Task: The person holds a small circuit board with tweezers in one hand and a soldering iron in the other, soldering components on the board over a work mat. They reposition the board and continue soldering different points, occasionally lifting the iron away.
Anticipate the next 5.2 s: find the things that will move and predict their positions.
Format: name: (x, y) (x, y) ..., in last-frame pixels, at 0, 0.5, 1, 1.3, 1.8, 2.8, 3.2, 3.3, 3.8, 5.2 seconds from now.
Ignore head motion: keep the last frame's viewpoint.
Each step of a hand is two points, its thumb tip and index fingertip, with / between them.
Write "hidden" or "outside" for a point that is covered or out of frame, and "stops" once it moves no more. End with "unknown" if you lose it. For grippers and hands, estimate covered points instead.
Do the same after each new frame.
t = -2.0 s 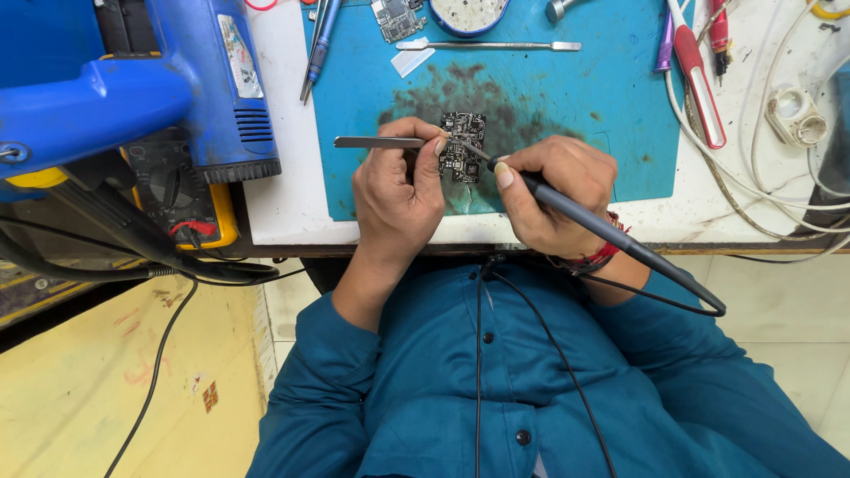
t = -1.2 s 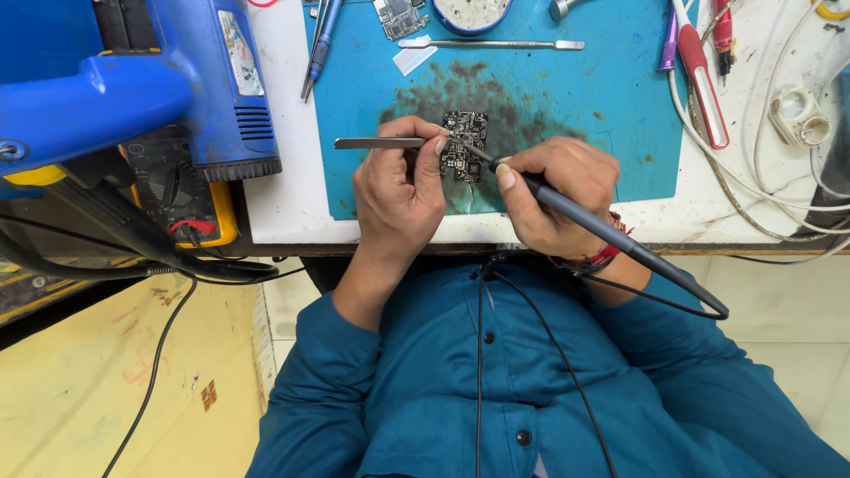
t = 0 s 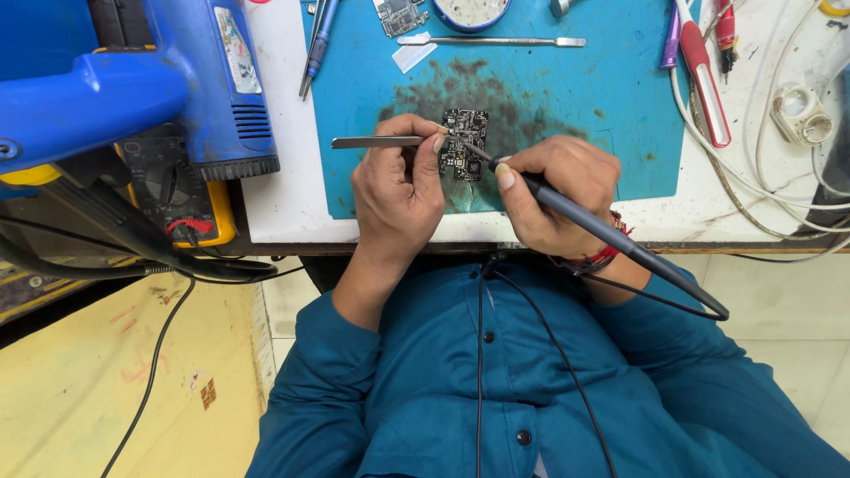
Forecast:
gray soldering iron: (584, 219) (585, 220) (583, 219) (581, 220) (581, 220) (580, 220) (583, 221) (585, 220) (581, 219) (505, 174)
right hand: (502, 164)/(513, 169) (501, 166)/(512, 169) (499, 165)/(510, 167) (501, 164)/(512, 166) (501, 164)/(509, 166) (502, 164)/(510, 166) (504, 162)/(515, 166) (505, 162)/(516, 165) (501, 165)/(512, 168) (481, 166)/(480, 117)

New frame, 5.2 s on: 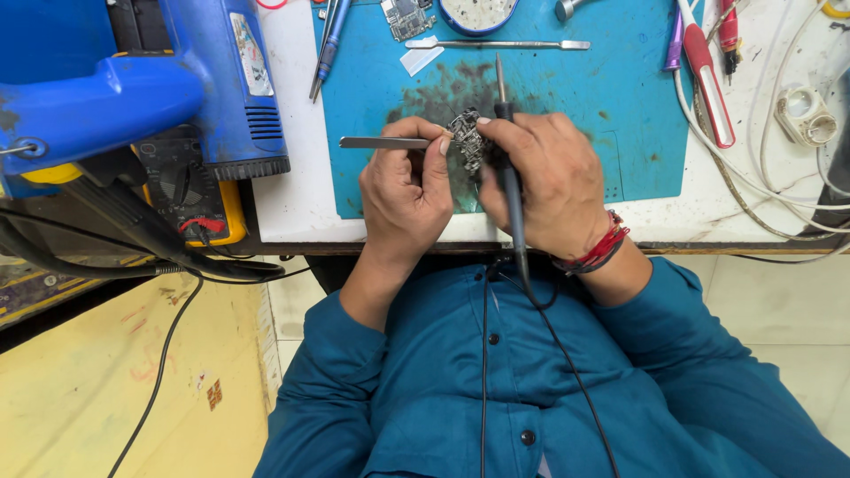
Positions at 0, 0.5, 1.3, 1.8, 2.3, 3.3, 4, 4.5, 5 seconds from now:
gray soldering iron: (510, 175) (511, 178) (593, 229) (590, 232) (591, 231) (586, 232) (581, 225) (576, 231) (576, 232)
right hand: (487, 167)/(486, 119) (499, 157)/(485, 122) (519, 175)/(529, 175) (513, 178)/(522, 177) (517, 176)/(526, 176) (516, 174)/(524, 176) (514, 166)/(522, 168) (507, 172)/(516, 172) (507, 173)/(516, 173)

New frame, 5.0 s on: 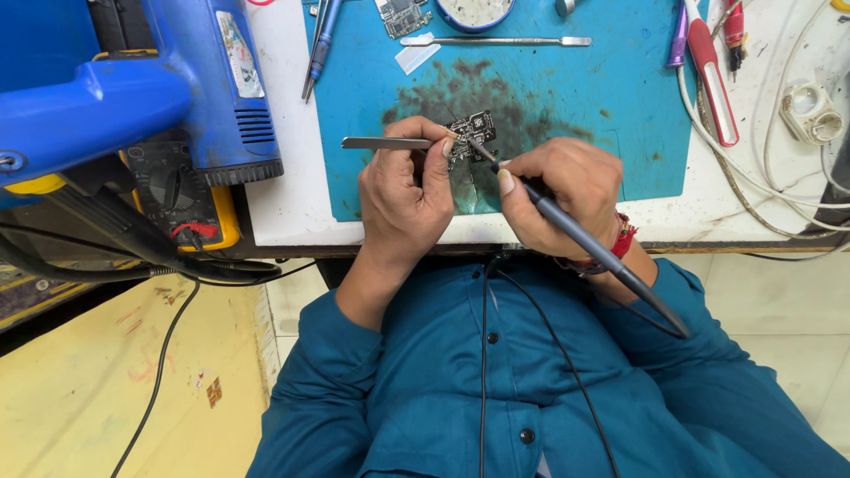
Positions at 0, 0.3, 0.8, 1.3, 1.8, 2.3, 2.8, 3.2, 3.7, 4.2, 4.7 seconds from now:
gray soldering iron: (576, 232) (576, 226) (589, 222) (582, 226) (580, 227) (582, 231) (584, 231) (584, 229) (589, 231) (581, 226) (579, 207)
right hand: (506, 173)/(515, 173) (512, 164)/(523, 162) (507, 163)/(520, 164) (498, 168)/(513, 166) (495, 171)/(510, 169) (498, 174)/(512, 175) (500, 174)/(514, 175) (499, 173)/(513, 176) (501, 173)/(515, 177) (505, 165)/(522, 159) (500, 166)/(524, 138)

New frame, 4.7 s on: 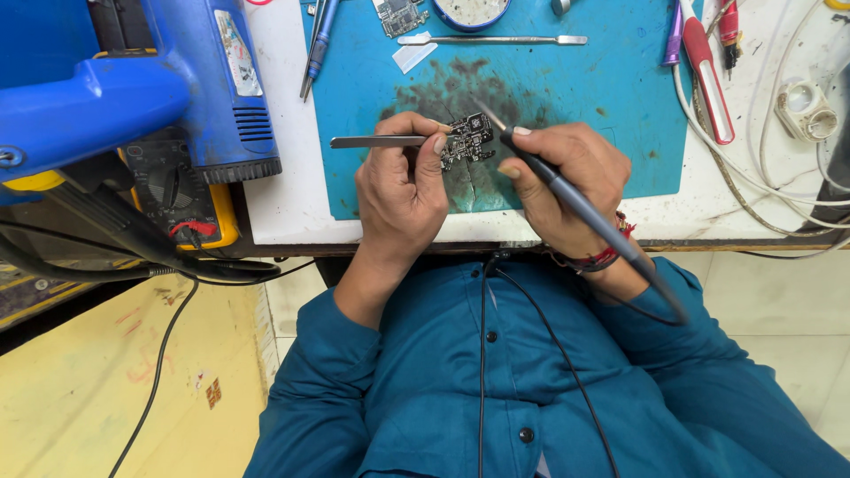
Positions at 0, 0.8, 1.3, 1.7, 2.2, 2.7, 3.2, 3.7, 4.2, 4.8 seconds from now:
metal tweezers: (389, 141) (396, 142) (396, 141) (396, 140) (396, 137) (381, 138) (391, 138) (393, 138) (392, 137) (368, 142)
gray soldering iron: (576, 204) (591, 211) (589, 210) (533, 190) (514, 192) (553, 193) (595, 214) (594, 216) (534, 208) (509, 183)
left hand: (440, 133)/(434, 127) (444, 137)/(438, 133) (444, 135)/(438, 131) (445, 134)/(435, 132) (443, 134)/(435, 130) (432, 131)/(423, 127) (439, 133)/(432, 129) (441, 133)/(432, 129) (436, 132)/(430, 126) (419, 132)/(411, 125)
right hand: (498, 165)/(521, 137) (501, 155)/(513, 149) (504, 153)/(516, 147) (492, 152)/(489, 121) (475, 166)/(483, 137) (500, 148)/(524, 124) (500, 163)/(511, 161) (501, 164)/(512, 164) (486, 159)/(490, 133) (484, 171)/(479, 127)

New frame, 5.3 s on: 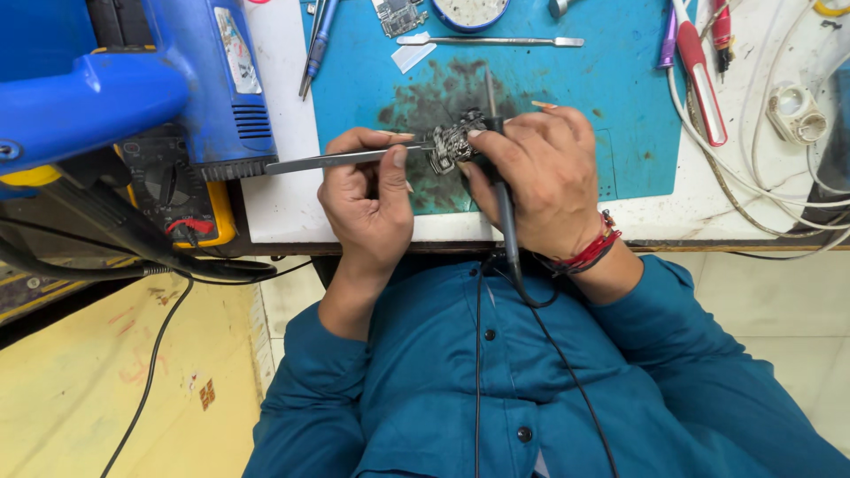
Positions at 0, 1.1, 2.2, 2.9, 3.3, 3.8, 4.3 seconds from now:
metal tweezers: (351, 158) (381, 154) stops
gray soldering iron: (502, 186) (580, 227) stops
left hand: (400, 150)/(384, 136) (430, 144)/(419, 139) stops
right hand: (467, 165)/(473, 133) (492, 179)/(500, 171) stops

